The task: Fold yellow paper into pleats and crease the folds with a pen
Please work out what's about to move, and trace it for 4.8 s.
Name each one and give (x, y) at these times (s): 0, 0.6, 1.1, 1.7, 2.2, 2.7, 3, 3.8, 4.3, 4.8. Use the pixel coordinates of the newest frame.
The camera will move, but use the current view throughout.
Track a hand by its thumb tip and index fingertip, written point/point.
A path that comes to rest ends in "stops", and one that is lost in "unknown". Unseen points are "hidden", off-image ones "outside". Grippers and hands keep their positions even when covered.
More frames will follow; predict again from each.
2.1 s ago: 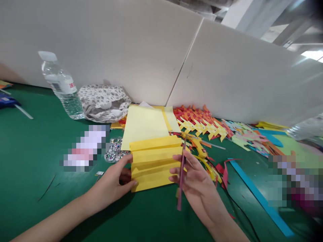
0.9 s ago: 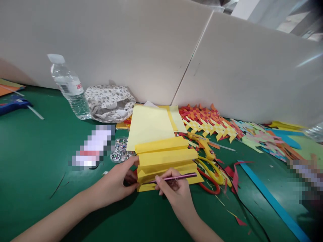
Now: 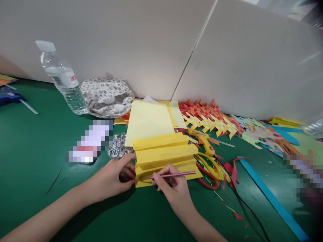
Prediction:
purple pen-like tool: (171, 175) (167, 177) (168, 177) (167, 179) (168, 178) (170, 177) (182, 174) (172, 177) (171, 175) (183, 173)
left hand: (135, 180)/(143, 161) (134, 181)/(141, 167) (135, 181)/(141, 167) (135, 181)/(141, 168) (135, 182)/(140, 169) (134, 183)/(139, 172) (135, 181)/(140, 171) (136, 183)/(142, 173) (135, 183)/(145, 169) (137, 184)/(145, 170)
right hand: (154, 173)/(158, 180) (151, 176)/(156, 182) (152, 175)/(155, 182) (151, 177)/(154, 183) (152, 176)/(156, 183) (155, 176)/(159, 182) (168, 173)/(172, 179) (156, 176)/(160, 182) (155, 176)/(159, 181) (168, 173)/(171, 178)

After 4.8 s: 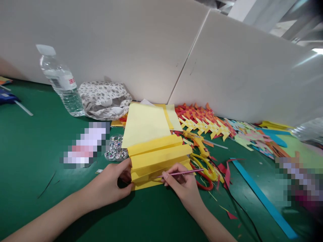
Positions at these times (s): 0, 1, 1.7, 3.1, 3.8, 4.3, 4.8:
purple pen-like tool: (178, 173) (162, 176) (163, 175) (163, 175) (161, 176) (171, 174) (167, 179)
right hand: (163, 173)/(167, 179) (149, 177)/(153, 181) (150, 176)/(154, 180) (149, 176)/(154, 181) (147, 178)/(150, 182) (158, 174)/(163, 179) (152, 180)/(155, 184)

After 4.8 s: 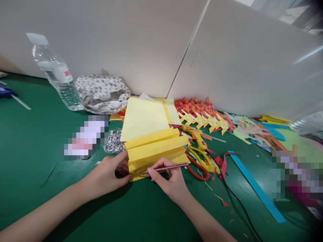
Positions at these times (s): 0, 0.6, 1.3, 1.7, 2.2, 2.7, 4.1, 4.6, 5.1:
purple pen-like tool: (164, 169) (164, 167) (163, 169) (163, 169) (161, 170) (158, 172) (174, 166) (168, 167) (166, 166)
left hand: (132, 175)/(134, 164) (131, 176)/(134, 164) (131, 176)/(134, 163) (131, 175)/(135, 161) (130, 176)/(133, 165) (130, 177)/(133, 167) (135, 171)/(133, 160) (130, 170)/(132, 155) (130, 169)/(131, 157)
right hand: (149, 170)/(153, 174) (149, 168)/(152, 172) (149, 170)/(153, 175) (149, 170)/(153, 175) (147, 171)/(151, 175) (146, 172)/(149, 176) (159, 165)/(163, 170) (155, 167)/(159, 170) (153, 165)/(157, 169)

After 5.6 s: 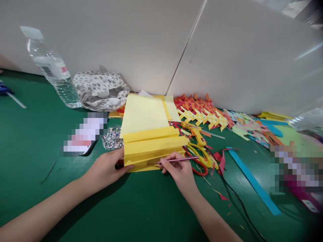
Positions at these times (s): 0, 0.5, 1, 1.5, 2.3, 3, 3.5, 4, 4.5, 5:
pleated yellow paper: (155, 149) (154, 149) (154, 149) (154, 149) (154, 150) (154, 149) (154, 149) (154, 149) (153, 149) (147, 147)
purple pen-like tool: (174, 161) (169, 160) (165, 160) (172, 159) (178, 158) (180, 158) (168, 159) (182, 157) (185, 157) (179, 158)
left hand: (130, 164)/(132, 154) (130, 164)/(132, 156) (130, 163)/(132, 156) (130, 163)/(131, 157) (131, 163)/(131, 157) (130, 163)/(131, 156) (130, 164)/(132, 156) (131, 163)/(131, 157) (128, 161)/(130, 153) (134, 170)/(136, 167)
right hand: (161, 159)/(164, 163) (156, 160)/(160, 163) (152, 161)/(157, 164) (158, 159)/(163, 162) (164, 158)/(167, 161) (166, 157)/(169, 161) (154, 160)/(158, 163) (169, 157)/(172, 160) (172, 156)/(175, 160) (167, 156)/(171, 160)

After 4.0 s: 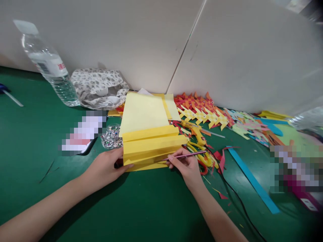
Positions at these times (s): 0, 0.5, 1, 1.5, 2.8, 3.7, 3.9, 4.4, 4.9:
pleated yellow paper: (154, 149) (152, 148) (147, 147) (145, 142) (145, 141) (144, 143) (145, 143) (147, 147) (145, 146)
purple pen-like tool: (182, 156) (185, 156) (179, 157) (168, 173) (162, 184) (163, 165) (166, 167) (185, 168) (158, 149)
left hand: (130, 163)/(131, 156) (127, 160)/(129, 152) (133, 169)/(136, 166) (138, 161)/(138, 162) (137, 159)/(137, 159) (135, 160)/(137, 160) (128, 164)/(136, 164) (129, 170)/(133, 171) (126, 169)/(131, 170)
right hand: (169, 156)/(172, 159) (172, 155)/(175, 159) (167, 156)/(171, 160) (158, 164)/(156, 161) (151, 179)/(153, 178) (164, 164)/(156, 164) (166, 166)/(158, 168) (178, 160)/(155, 155) (143, 147)/(149, 154)

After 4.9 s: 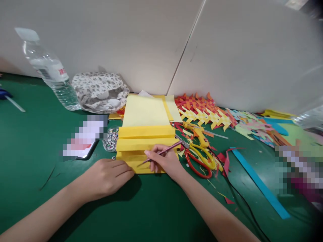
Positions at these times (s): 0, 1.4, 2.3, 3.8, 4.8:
pleated yellow paper: (146, 149) (148, 149) (147, 150) (146, 159) (147, 159)
purple pen-like tool: (160, 153) (166, 154) (177, 157) (166, 172) (177, 181)
left hand: (128, 174)/(133, 175) (129, 173)/(133, 175) (131, 170)/(135, 171) (130, 174)/(133, 176) (134, 174)/(133, 175)
right hand: (145, 151)/(151, 159) (153, 156)/(159, 159) (165, 155)/(169, 160) (159, 168)/(158, 172) (170, 180)/(170, 182)

